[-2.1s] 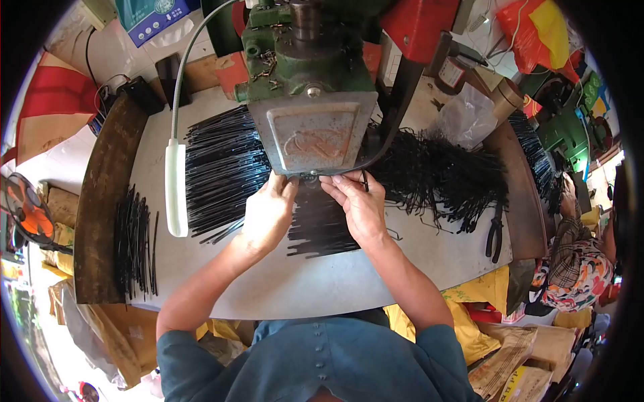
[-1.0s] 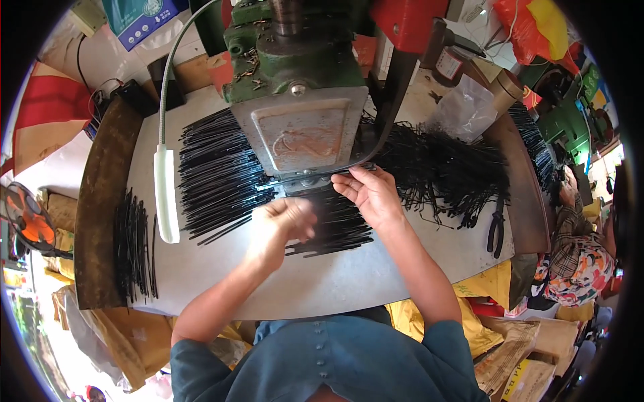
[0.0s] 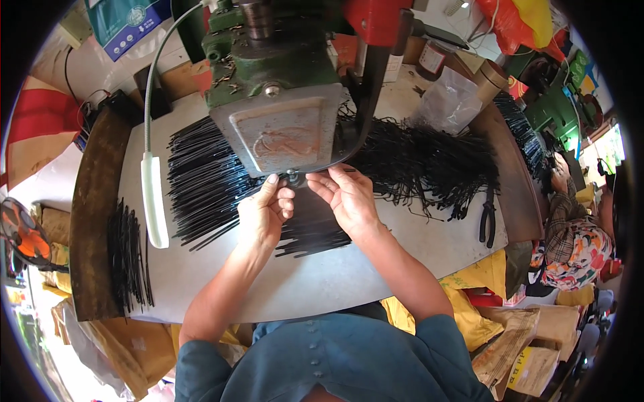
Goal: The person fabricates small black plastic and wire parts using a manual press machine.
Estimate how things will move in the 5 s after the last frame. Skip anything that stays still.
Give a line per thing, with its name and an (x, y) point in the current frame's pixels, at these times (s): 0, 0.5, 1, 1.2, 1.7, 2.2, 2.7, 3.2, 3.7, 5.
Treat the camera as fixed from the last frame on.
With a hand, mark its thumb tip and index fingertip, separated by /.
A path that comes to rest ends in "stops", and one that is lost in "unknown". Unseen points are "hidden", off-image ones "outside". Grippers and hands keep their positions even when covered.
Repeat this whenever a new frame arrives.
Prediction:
black folding rib assembly: (297, 174) (314, 175) (307, 214) (282, 232) (261, 235) (260, 236) (263, 235) (263, 234) (272, 231) (273, 234)
thin black tipped rod: hidden hidden hidden hidden (350, 233) (352, 231) (350, 233) (328, 238) (312, 235) (304, 240)
left hand: (273, 175)/(284, 185) (261, 171)/(271, 179) (277, 186)/(276, 186) (271, 188)/(271, 191) (283, 201)/(282, 194) (285, 203)/(285, 193) (287, 204)/(287, 194) (287, 201)/(275, 204) (292, 190)/(281, 190) (291, 194)/(278, 191)
right hand: (335, 162)/(327, 164) (343, 176)/(340, 176) (437, 180)/(437, 174) (373, 192)/(365, 177) (306, 181)/(305, 184) (305, 179)/(304, 187) (303, 179)/(303, 190) (303, 186)/(303, 193) (299, 178)/(297, 188) (297, 180)/(295, 189)

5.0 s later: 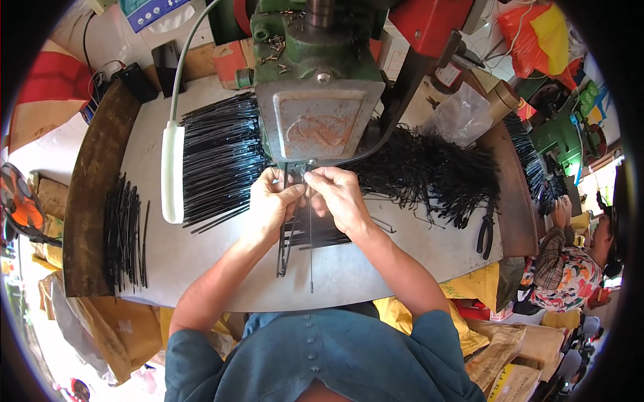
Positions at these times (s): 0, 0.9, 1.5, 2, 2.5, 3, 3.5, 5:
black folding rib assembly: (287, 223) (193, 232) (159, 247) stops
short black strut: hidden hidden hidden (293, 193) (293, 175) (300, 171) (302, 169) (344, 213)
left hand: (302, 186)/(289, 182) (208, 215)/(201, 203) (321, 202)/(318, 199) (276, 193)/(282, 186) (291, 190)/(289, 176) (292, 183)/(292, 174) (295, 182)/(294, 172) (319, 235)/(309, 238)
right hand: (309, 174)/(306, 182) (384, 192)/(386, 189) (389, 196)/(388, 192) (398, 196)/(392, 190) (323, 187)/(322, 193) (341, 165)/(337, 164) (338, 167)/(335, 166) (336, 214)/(336, 212)

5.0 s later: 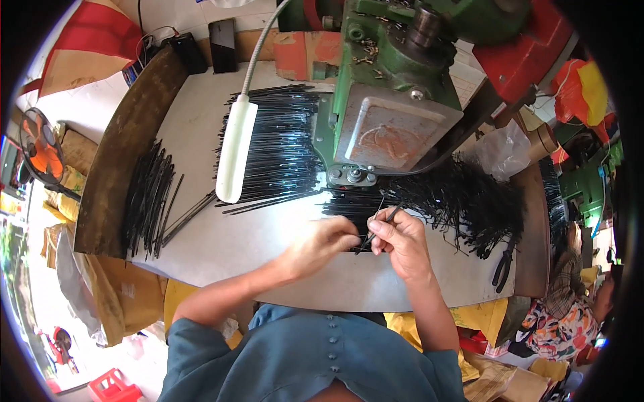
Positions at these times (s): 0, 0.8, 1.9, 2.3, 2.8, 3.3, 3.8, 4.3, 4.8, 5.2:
black folding rib assembly: hidden (293, 196) (323, 228) (356, 178) (356, 170) (354, 170) (354, 170) (348, 170) (342, 200) (305, 212)
short black strut: (382, 223) (375, 209) hidden hidden hidden hidden hidden hidden hidden hidden
left hand: (354, 239)/(344, 241) (319, 189)/(329, 172) (331, 223)/(328, 225) (348, 204)/(348, 203) (334, 161)/(340, 173) unknown
right hand: (376, 222)/(375, 221) (369, 184)/(372, 200) (348, 187)/(342, 193) (391, 173)/(383, 173) (391, 172)/(385, 174) (391, 174)/(385, 173) (390, 173)/(384, 172) (389, 174)/(381, 175) (471, 245)/(473, 233) (460, 224)/(464, 217)

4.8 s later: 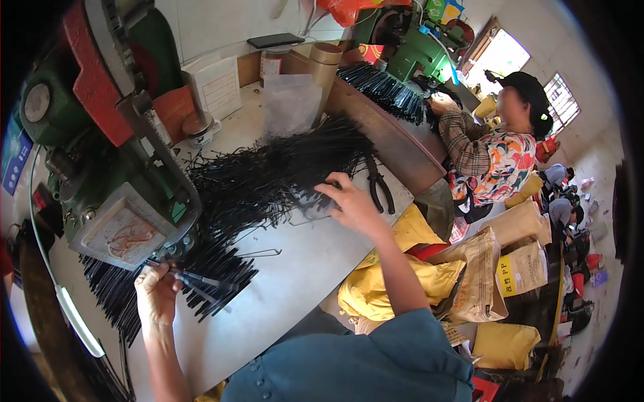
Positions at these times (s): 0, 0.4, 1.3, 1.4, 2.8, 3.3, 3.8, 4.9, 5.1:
black folding rib assembly: (186, 275) (173, 306) (182, 309) (182, 309) (180, 308) (179, 309) (197, 312) (184, 305) (191, 283)
thin black tipped rod: hidden hidden (246, 274) (247, 274) (243, 280) (242, 281) (249, 293) hidden hidden
left hand: (161, 265)/(162, 264) (165, 273)/(164, 273) (181, 276)/(178, 270) (182, 277)/(177, 270) (180, 277)/(178, 270) (179, 278)/(177, 271) (191, 277)/(195, 272) (192, 282)/(198, 280) (195, 277)/(199, 275)
right hand: (330, 203)/(323, 192) (294, 203)/(290, 195) (187, 249)/(191, 253) (187, 248)/(192, 253) (184, 251)/(191, 258) (183, 250)/(188, 256) (195, 251)/(198, 252) (382, 187)/(382, 183) (387, 198)/(390, 196)

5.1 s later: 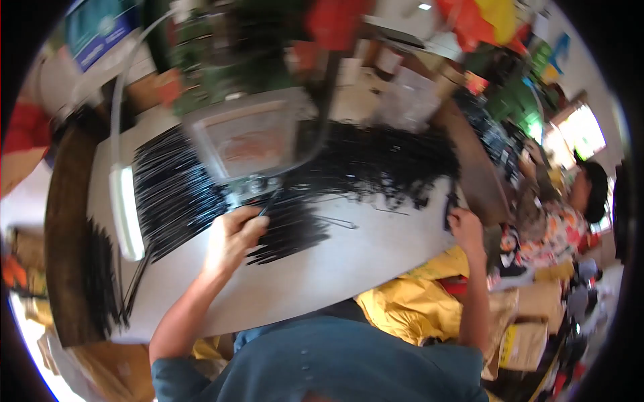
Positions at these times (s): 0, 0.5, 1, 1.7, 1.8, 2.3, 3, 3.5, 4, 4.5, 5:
black-handled pliers: (452, 208) (446, 199) (460, 219) (450, 231) (448, 234) (473, 211) (320, 221) (316, 229) (315, 232) stops
black folding rib assembly: (252, 223) (249, 226) (241, 226) (230, 236) (231, 236) (232, 238) (215, 253) (208, 254) (206, 256) (205, 255) (198, 252)
left hand: (260, 219)/(262, 219) (260, 219)/(260, 225) (259, 213)/(259, 216) (265, 209)/(266, 199) (267, 210)/(268, 201) (273, 216)/(268, 209) (260, 233)/(255, 230) (254, 245)/(254, 238) (252, 244)/(250, 237) (250, 244)/(246, 236) (240, 239)/(241, 235)
right hand: (450, 216)/(452, 216) (438, 212)/(456, 194) (461, 235)/(461, 229) (456, 247)/(454, 244) (454, 251)/(452, 246) (449, 234)/(441, 214) (362, 232)/(348, 198) (368, 224)/(347, 195) (368, 226)/(347, 199) (367, 225)/(347, 200) (357, 230)/(347, 214)

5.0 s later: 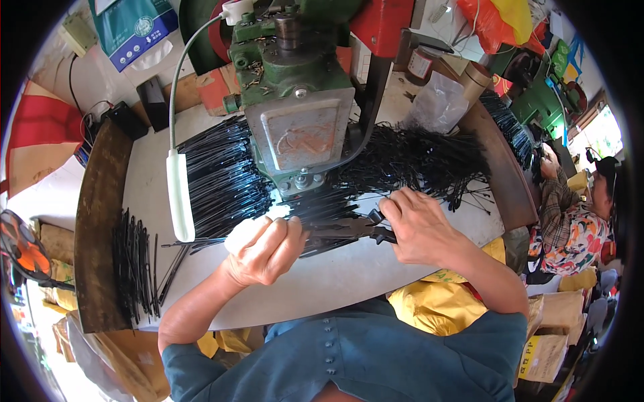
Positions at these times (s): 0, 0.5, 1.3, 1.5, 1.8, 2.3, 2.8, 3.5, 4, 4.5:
black-handled pliers: (360, 229) (360, 224) (456, 217) (462, 221) stops
black folding rib assembly: (250, 238) (254, 233) (257, 228) (280, 241) (291, 254) (315, 259) (328, 257) (284, 236) (279, 235) (278, 239)
left hand: (292, 228)/(295, 224) (298, 223)/(298, 217) (300, 203)/(296, 203) (313, 212)/(310, 216) (316, 215)/(313, 218) (303, 212)/(297, 202) (334, 254)/(317, 247) (291, 219)/(290, 213) (294, 200)/(294, 204) (295, 202)/(293, 193)
right hand: (401, 228)/(393, 211) (400, 238)/(387, 206) (468, 230)/(468, 207) (418, 221)/(414, 206) (326, 217)/(316, 212) (325, 186)/(320, 191) (374, 160)/(369, 163) (363, 178)/(355, 175) (314, 182)/(310, 189) (314, 182)/(311, 192)

